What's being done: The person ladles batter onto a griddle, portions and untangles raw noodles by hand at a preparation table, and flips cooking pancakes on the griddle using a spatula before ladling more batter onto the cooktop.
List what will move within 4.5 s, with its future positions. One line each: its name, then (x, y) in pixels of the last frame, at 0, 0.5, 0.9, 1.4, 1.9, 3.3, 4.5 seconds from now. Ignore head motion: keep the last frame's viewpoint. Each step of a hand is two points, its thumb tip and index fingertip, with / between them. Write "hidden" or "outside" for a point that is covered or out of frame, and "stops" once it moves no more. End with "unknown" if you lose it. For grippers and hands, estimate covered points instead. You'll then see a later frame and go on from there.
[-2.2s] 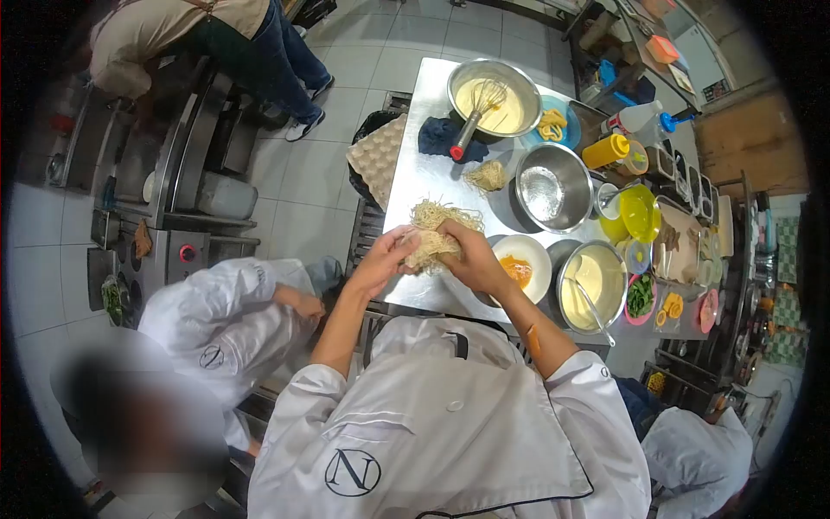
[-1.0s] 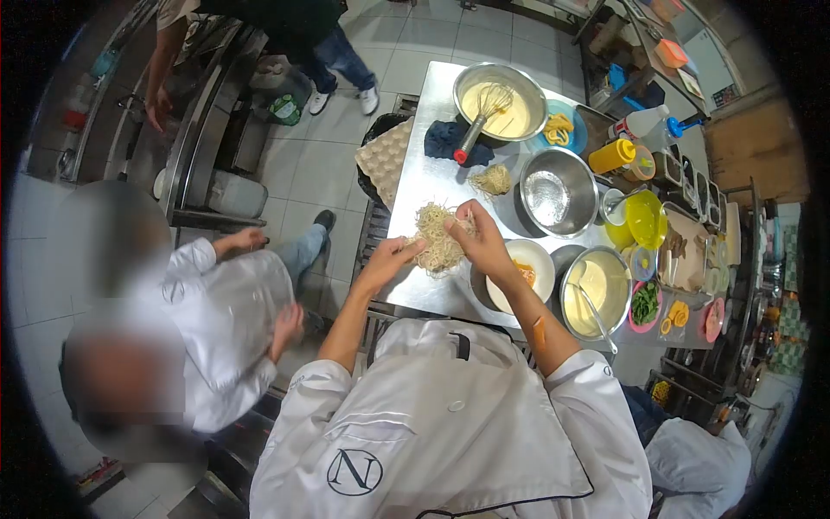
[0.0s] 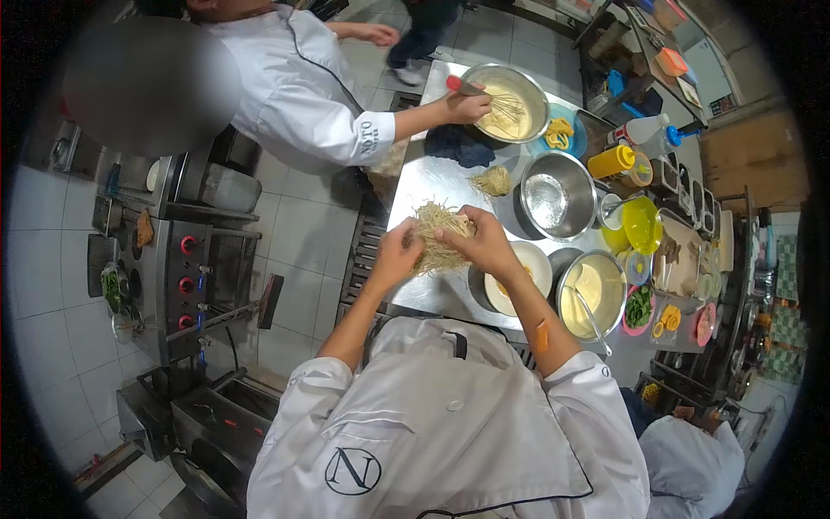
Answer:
bundle of raw noodles: (440, 236) (431, 240) (435, 238) (448, 232) (467, 177) (461, 185) (461, 185)
bundle of raw noodles: (492, 182) (492, 182) (492, 182) (491, 181) (497, 189) (430, 266) (417, 275)
left hand: (423, 242)/(419, 223) (418, 234)/(419, 226) (421, 243)/(418, 224) (442, 260)/(446, 223) (459, 193)/(456, 160) (425, 260)/(430, 262) (409, 247)/(408, 254)
right hand: (442, 228)/(451, 220) (444, 241)/(448, 217) (461, 230)/(457, 214) (495, 179)/(490, 161) (491, 200)/(505, 174) (435, 255)/(444, 260) (430, 284)/(444, 268)

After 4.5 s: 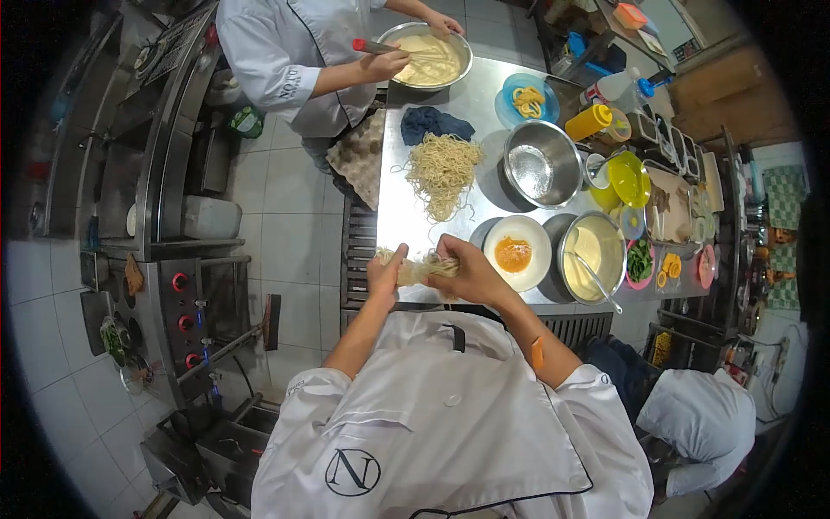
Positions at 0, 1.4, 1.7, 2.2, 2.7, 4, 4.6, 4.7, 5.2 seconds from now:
bundle of raw noodles: (416, 269) (419, 267) (420, 259) (425, 263) (426, 257) (430, 250) (430, 250) (430, 250) hidden
metal spatula with dark handle: hidden hidden hidden hidden hidden hidden (603, 313) (603, 313) (545, 238)
left hand: (402, 241)/(402, 249) (418, 267)/(419, 253) (423, 252)/(421, 244) (412, 263)/(407, 253) (421, 273)/(419, 249) (504, 387)/(508, 380) (519, 337)/(517, 325) (528, 305)/(524, 293) (521, 218)/(520, 209)
right hand: (432, 275)/(444, 257) (442, 253)/(451, 236) (426, 273)/(424, 260) (440, 267)/(442, 246) (441, 264)/(442, 242) (526, 437)/(523, 431) (514, 399)/(515, 395) (500, 395)/(498, 392) (480, 387)/(473, 386)

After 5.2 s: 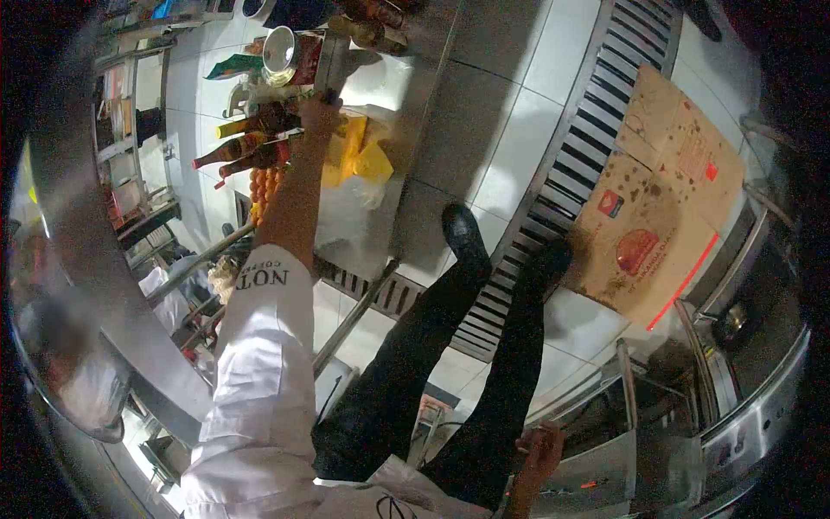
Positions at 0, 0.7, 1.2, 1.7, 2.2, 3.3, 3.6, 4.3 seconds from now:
left hand: (336, 96)/(323, 94) outside unknown
right hand: (541, 432)/(542, 421) outside unknown

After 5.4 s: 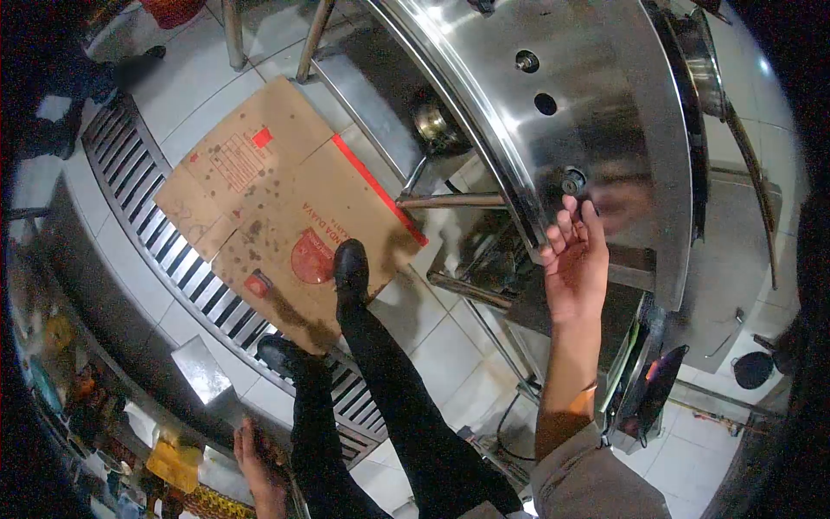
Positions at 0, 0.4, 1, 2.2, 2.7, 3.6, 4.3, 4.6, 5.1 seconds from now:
metal spatula with dark handle: (218, 389) (201, 478) hidden hidden hidden hidden hidden hidden hidden
left hand: (242, 418)/(249, 419) outside/(270, 515) unknown
right hand: (594, 205)/(569, 198) (502, 329)/(476, 318) outside outside unknown

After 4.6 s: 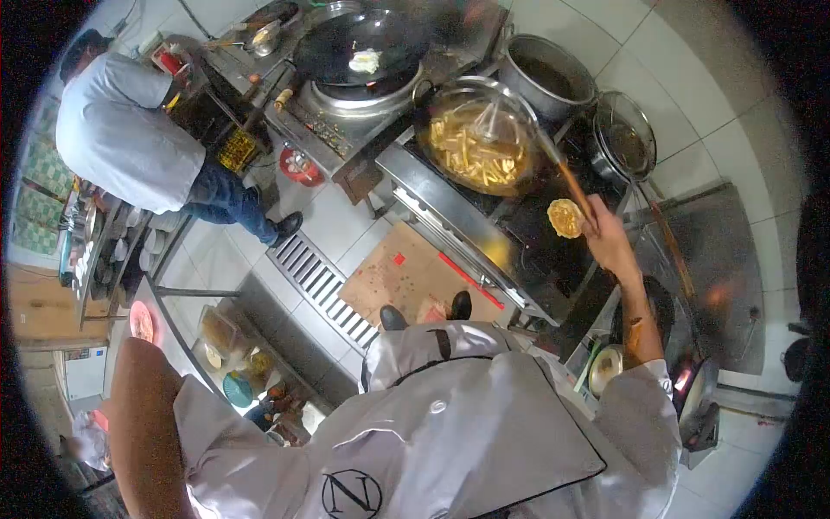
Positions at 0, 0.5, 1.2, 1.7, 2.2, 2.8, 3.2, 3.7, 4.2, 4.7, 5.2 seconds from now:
wire skimmer with wooden handle: (532, 140) (526, 172) (534, 140) (537, 151) (541, 161) (548, 166) (517, 148) (521, 155) (527, 149) (516, 145) (522, 165)
right hand: (583, 213)/(588, 200) (563, 224)/(558, 223) (573, 227)/(575, 203) unknown

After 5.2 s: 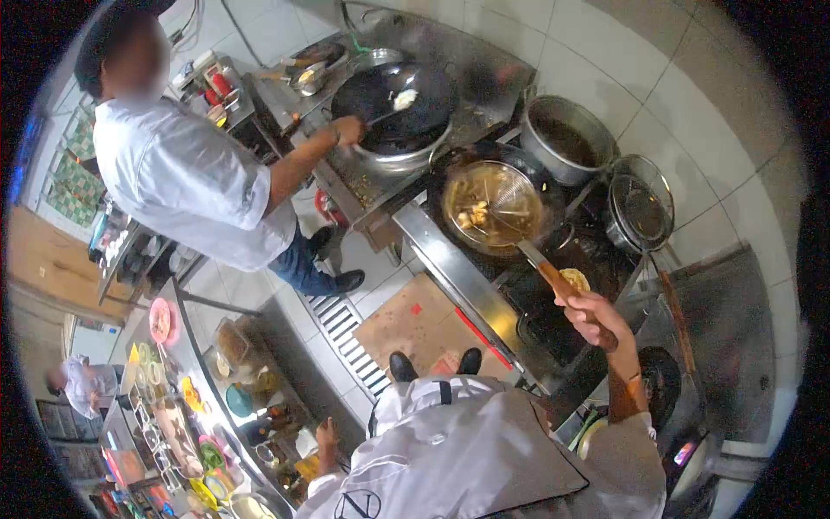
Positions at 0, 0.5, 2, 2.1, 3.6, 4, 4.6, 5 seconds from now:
wire skimmer with wooden handle: (521, 243) (532, 221) (514, 236) (514, 239) (663, 246) (656, 257) (308, 438) (160, 446)
left hand: (329, 410)/(332, 420) (327, 404)/(331, 414) (330, 413)/(332, 417) (330, 412)/(333, 417) (367, 422)/(357, 418) (363, 431)/(361, 436) (332, 485)/(338, 486) outside
right hand: (574, 296)/(562, 297) (564, 264)/(554, 267) (545, 296)/(544, 294) (547, 298)/(544, 297) (680, 294)/(679, 295) (681, 306)/(679, 309) (374, 505)/(382, 463) (194, 455)/(190, 446)

